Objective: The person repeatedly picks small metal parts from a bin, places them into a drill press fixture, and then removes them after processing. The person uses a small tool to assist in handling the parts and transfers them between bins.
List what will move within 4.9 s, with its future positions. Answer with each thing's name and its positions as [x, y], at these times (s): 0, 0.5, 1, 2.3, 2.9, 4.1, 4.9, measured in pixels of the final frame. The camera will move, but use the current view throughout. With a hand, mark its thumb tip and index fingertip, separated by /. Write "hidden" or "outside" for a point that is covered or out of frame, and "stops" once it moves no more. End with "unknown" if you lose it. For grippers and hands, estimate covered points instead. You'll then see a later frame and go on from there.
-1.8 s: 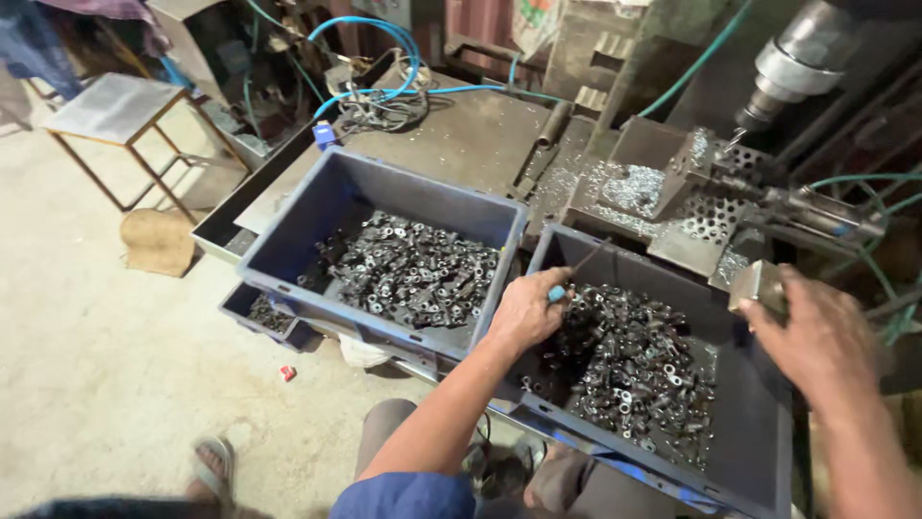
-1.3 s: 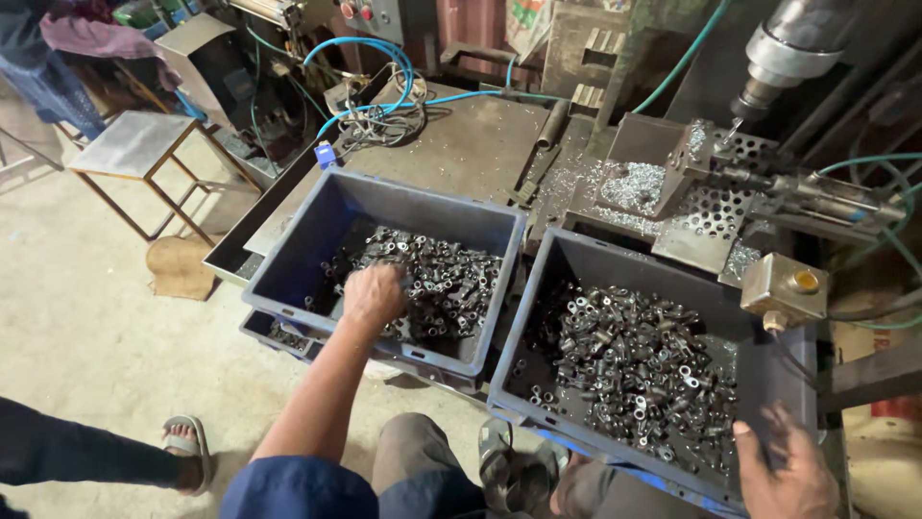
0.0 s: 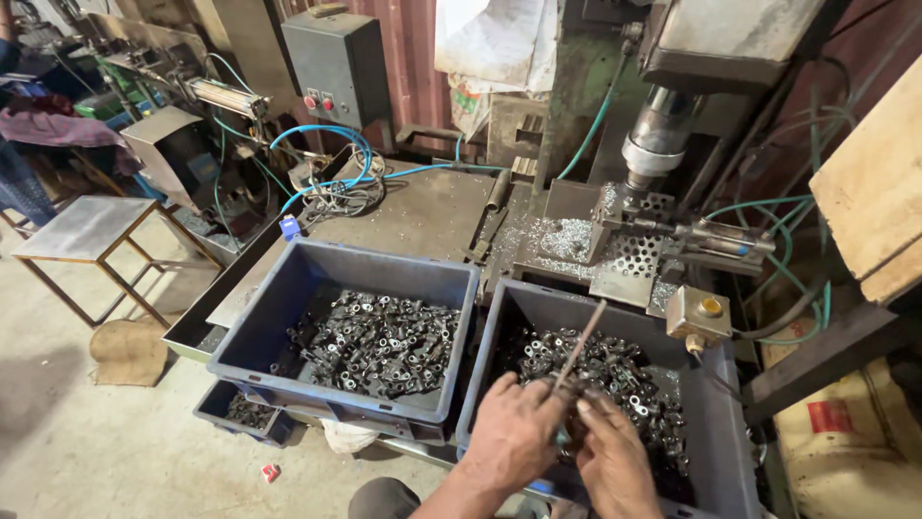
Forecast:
thin metal file with blue handle: [575, 356] [539, 360] [527, 356] [517, 367] [632, 230] [514, 422] [516, 417]
small dark metal lever part: [572, 411] [722, 421] [753, 428] [718, 435] [725, 441] [648, 297] [631, 222]
left hand: [554, 430]/[568, 387] [528, 417]/[537, 388] [523, 401]/[527, 382] [530, 367]/[535, 349] [606, 227]/[602, 227] [507, 435]/[521, 402] [512, 433]/[520, 390]
right hand: [584, 409]/[578, 391] [715, 436]/[720, 417] [751, 450]/[762, 439] [711, 453]/[715, 441] [715, 455]/[719, 442] [656, 313]/[653, 304] [662, 272]/[671, 259]

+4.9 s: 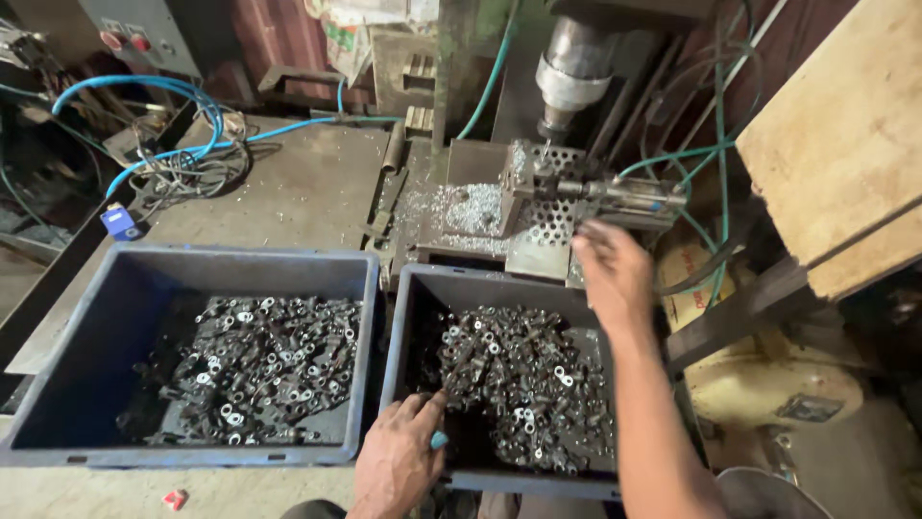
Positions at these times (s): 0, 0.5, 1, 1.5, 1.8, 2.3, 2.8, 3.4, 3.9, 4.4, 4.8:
thin metal file with blue handle: [439, 424] [405, 358] [228, 366] [238, 371] [226, 354] [230, 352] [222, 334] [500, 375] [494, 212] [514, 202] [523, 293]
small dark metal lever part: hidden hidden hidden hidden hidden hidden hidden [509, 422] [560, 425] stops
left hand: [436, 441]/[441, 392] [410, 394]/[401, 368] [229, 379]/[229, 372] [238, 393]/[240, 388] [235, 382]/[234, 386] [239, 379]/[238, 383] [259, 376]/[248, 362] [508, 447]/[516, 423] [495, 254]/[488, 212] [524, 236]/[518, 201] [505, 327]/[512, 293]
right hand: [578, 241]/[585, 224] [600, 380]/[617, 351] [568, 430]/[580, 405] [565, 431]/[574, 406] [563, 430]/[574, 405] [563, 428]/[574, 405] [564, 428]/[574, 405] [520, 422]/[515, 409] [557, 432]/[563, 409] [550, 436]/[560, 412] [550, 434]/[559, 412]

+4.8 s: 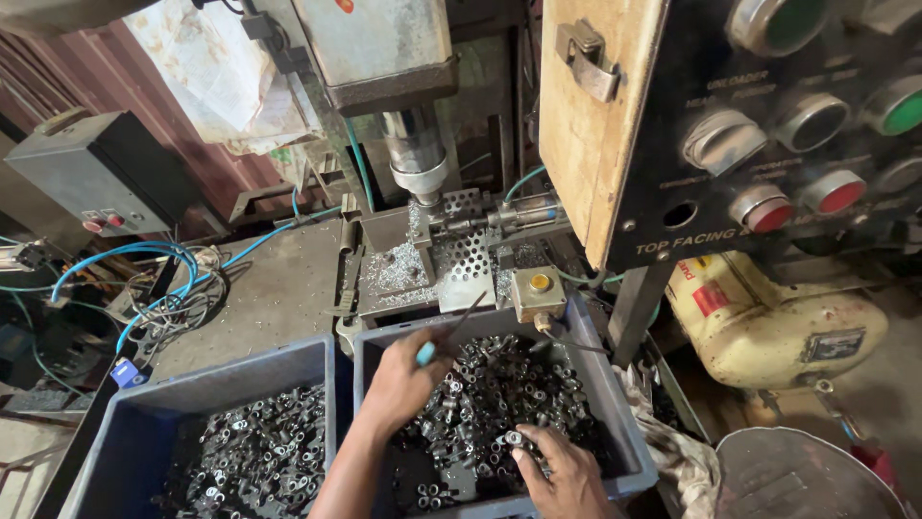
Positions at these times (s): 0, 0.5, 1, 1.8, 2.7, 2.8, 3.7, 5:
thin metal file with blue handle: [451, 327] [374, 319] [433, 255] [396, 436] [400, 418] stops
small dark metal lever part: [520, 441] [527, 447] [540, 435] [507, 401] [507, 391] [497, 395] [453, 234] [443, 232]
left hand: [440, 364]/[443, 331] [390, 320]/[390, 306] [411, 259]/[419, 254] [398, 440]/[397, 418] [397, 442]/[396, 412] stops
right hand: [518, 451]/[523, 427] [519, 454]/[523, 436] [539, 449]/[535, 425] [510, 414]/[516, 401] [523, 398]/[518, 384] [516, 403]/[511, 384] [464, 235]/[466, 234] [503, 422]/[493, 441]

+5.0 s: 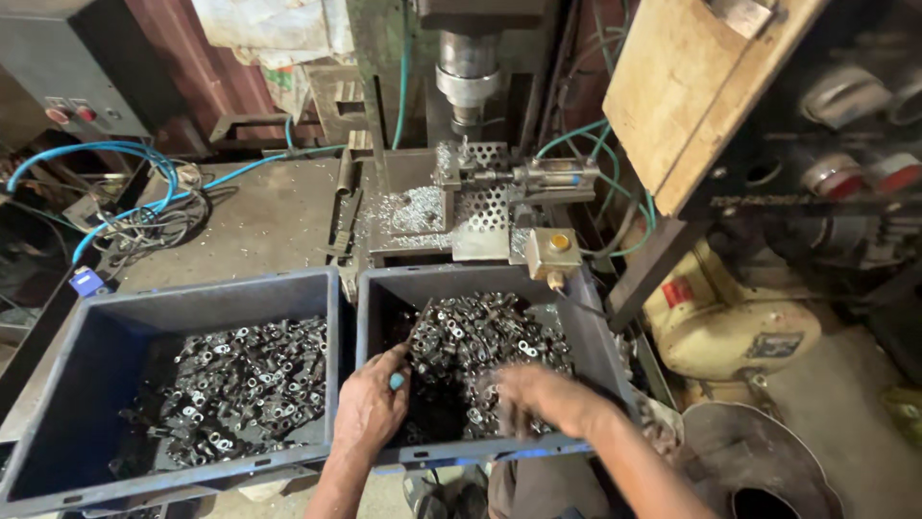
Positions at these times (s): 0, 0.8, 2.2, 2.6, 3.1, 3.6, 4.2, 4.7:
thin metal file with blue handle: [411, 347] [250, 396] [287, 362] [416, 377] [424, 361] [425, 360] [418, 221] [472, 189]
small dark metal lever part: hidden hidden [347, 411] [449, 437] [519, 394] [599, 355] [589, 356] [586, 358]
left hand: [404, 371]/[407, 345] [248, 408]/[242, 413] [341, 431]/[335, 410] [442, 455]/[431, 432] [424, 428]/[429, 377] [415, 422]/[410, 368] [420, 227]/[423, 213] [452, 183]/[446, 189]
right hand: [510, 365]/[494, 382] [491, 409]/[499, 379] [465, 423]/[461, 387] [456, 454]/[448, 435] [514, 413]/[511, 396] [591, 366]/[600, 350] [588, 368]/[588, 358] [587, 371]/[585, 361]

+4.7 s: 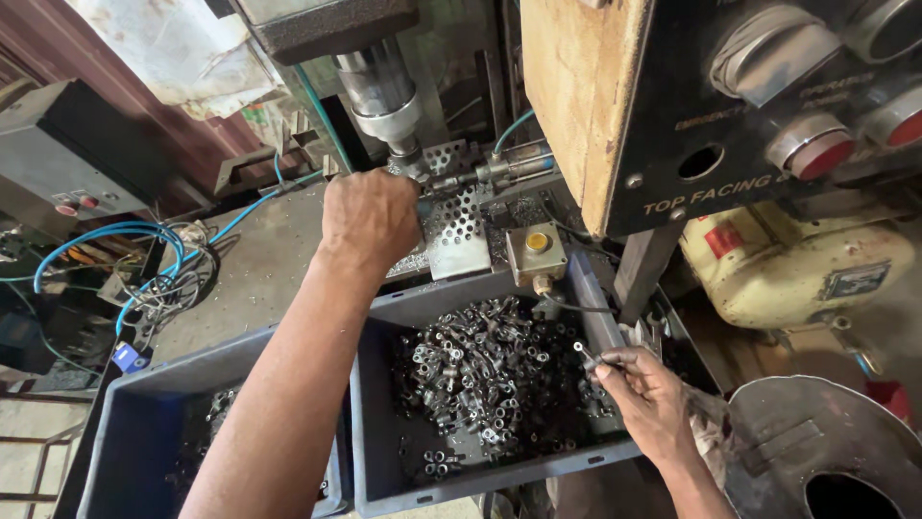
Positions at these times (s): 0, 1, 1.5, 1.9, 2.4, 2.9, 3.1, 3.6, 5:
thin metal file with blue handle: [424, 206] [398, 383] [397, 380] [398, 380] [306, 396] [301, 406] hidden hidden [403, 447]
small dark metal lever part: [596, 360] [446, 208] [442, 189] [434, 187] stops
left hand: [399, 207]/[396, 212] [400, 385]/[397, 363] [400, 387]/[398, 366] [401, 390]/[397, 361] [318, 390]/[310, 373] [295, 422]/[299, 420] [314, 435]/[316, 437] [307, 444]/[308, 446] [439, 433]/[447, 433]
right hand: [603, 372]/[601, 360] [459, 207]/[458, 206] [448, 189]/[449, 184] [523, 247]/[526, 222] [566, 352]/[582, 304] [579, 389]/[586, 357] [576, 391]/[583, 361] [563, 401]/[569, 375] [527, 406]/[521, 388]

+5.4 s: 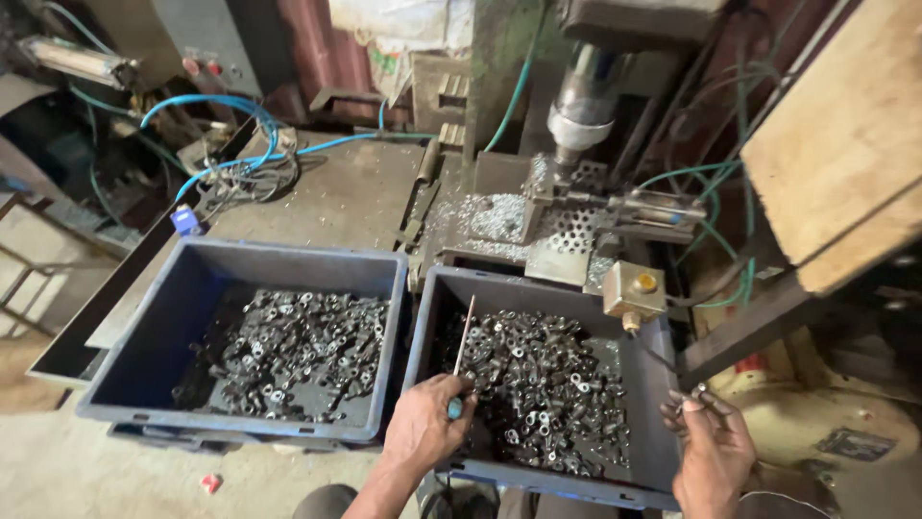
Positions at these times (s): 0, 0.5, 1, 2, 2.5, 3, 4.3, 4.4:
thin metal file with blue handle: [462, 353] [450, 350] [452, 349] [557, 206] [440, 340] [457, 361] [462, 357] [464, 358]
small dark metal lever part: [565, 200] [565, 200] [565, 200] [562, 198] [555, 258] hidden hidden hidden
small dark metal lever part: [702, 399] [699, 411] [682, 410] [670, 407] [662, 393] [563, 218] [565, 198] [565, 198]
left hand: [472, 396]/[468, 386] [465, 392]/[461, 378] [448, 391]/[442, 348] [534, 204]/[532, 203] [457, 339]/[458, 326] [456, 365]/[460, 342] stops
right hand: [690, 405]/[698, 393] [679, 407]/[700, 398] [678, 410]/[698, 402] [656, 416]/[659, 406] [656, 396]/[656, 387] [571, 225]/[571, 223] [624, 294]/[641, 277] [618, 302]/[639, 279]

